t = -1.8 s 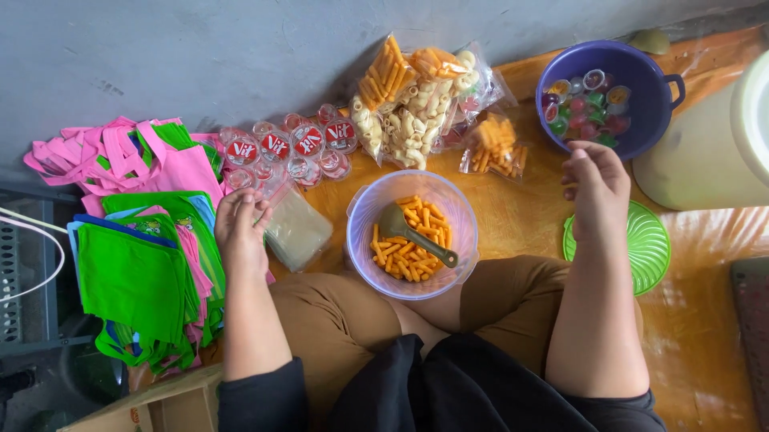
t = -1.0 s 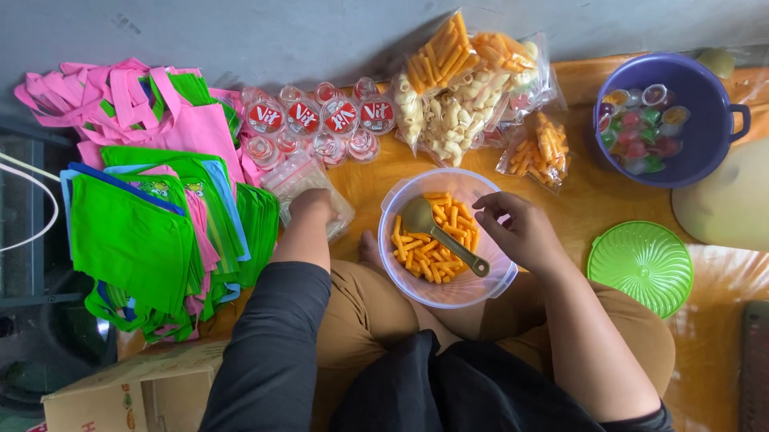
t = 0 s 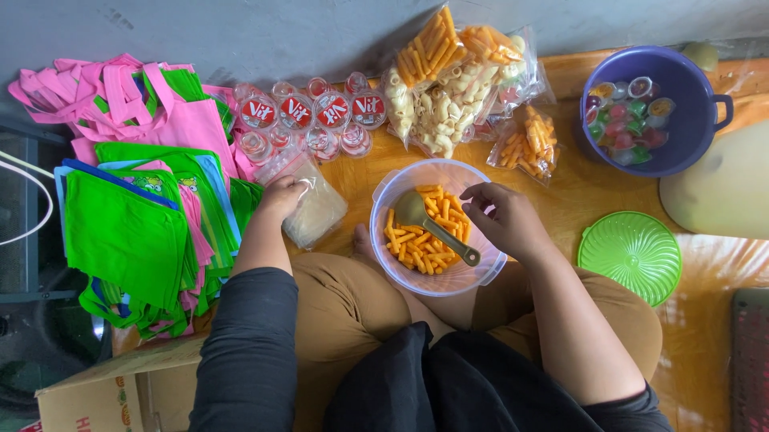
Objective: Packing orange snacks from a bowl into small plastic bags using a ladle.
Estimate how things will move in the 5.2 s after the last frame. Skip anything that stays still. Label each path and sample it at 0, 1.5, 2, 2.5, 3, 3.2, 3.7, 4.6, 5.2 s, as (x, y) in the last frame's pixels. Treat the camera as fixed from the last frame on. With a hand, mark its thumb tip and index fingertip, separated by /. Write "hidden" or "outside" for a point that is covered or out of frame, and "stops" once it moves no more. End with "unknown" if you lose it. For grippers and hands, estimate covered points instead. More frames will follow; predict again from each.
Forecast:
small clear plastic bag: hidden hidden hidden hidden hidden hidden hidden (289, 170) (272, 159)
left hand: (307, 184)/(305, 189) (332, 211)/(333, 207) (329, 209)/(334, 203) (332, 209)/(337, 204) (332, 209)/(333, 206) (324, 202)/(331, 203) (312, 209)/(305, 198) (287, 186)/(279, 182) (271, 170)/(266, 169)

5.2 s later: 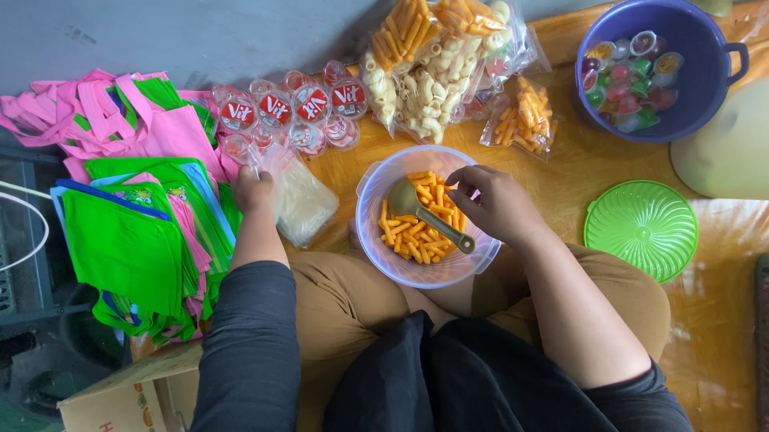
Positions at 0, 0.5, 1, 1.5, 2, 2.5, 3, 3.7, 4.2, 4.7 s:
olive green ladle: (425, 215) (425, 215) (425, 215) (425, 215) (425, 215) (425, 215) (425, 215) (425, 215) (414, 214) (413, 197)
small clear plastic bag: (260, 161) (246, 160) (402, 219) (402, 213) (401, 217) (412, 213) (426, 221) (369, 229) stops
left hand: (259, 172)/(255, 171) (264, 175)/(234, 170) (392, 239)/(406, 218) (372, 215)/(364, 207) (379, 216)/(368, 216) (367, 216)/(366, 212) (379, 227)/(377, 230) (387, 228)/(375, 187) (389, 229)/(365, 176) (379, 207)/(365, 181)
right hand: (451, 196)/(450, 187) (453, 198)/(450, 187) (426, 246)/(416, 179) (435, 219)/(433, 203) (428, 216)/(443, 230) (451, 216)/(457, 196) (462, 235)/(452, 216) (439, 228)/(439, 199) (445, 260)/(427, 241) (407, 226)/(407, 220)

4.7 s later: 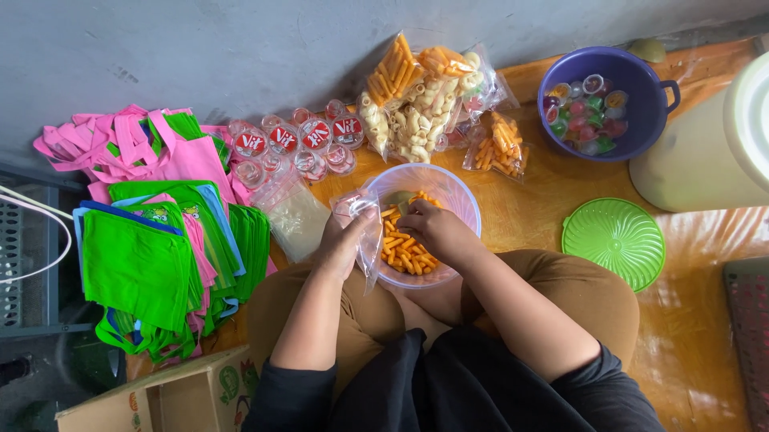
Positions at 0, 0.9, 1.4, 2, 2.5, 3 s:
olive green ladle: (406, 206) (434, 230) (449, 202) (452, 200) (452, 195) (419, 239)
small clear plastic bag: (363, 230) (357, 228) (320, 214) (358, 215) (354, 215) (342, 213)
scoop of orange snack sticks: hidden (411, 253) (412, 222) (402, 218) hidden hidden
left hand: (376, 209)/(364, 192) (374, 212)/(359, 190) (339, 211)/(307, 181) (382, 230)/(346, 181) (377, 221)/(347, 183) (367, 215)/(336, 183)
right hand: (402, 231)/(401, 227) (440, 201)/(437, 210) (508, 144)/(488, 167) (521, 144)/(496, 168) (506, 147)/(489, 165) (420, 216)/(423, 224)

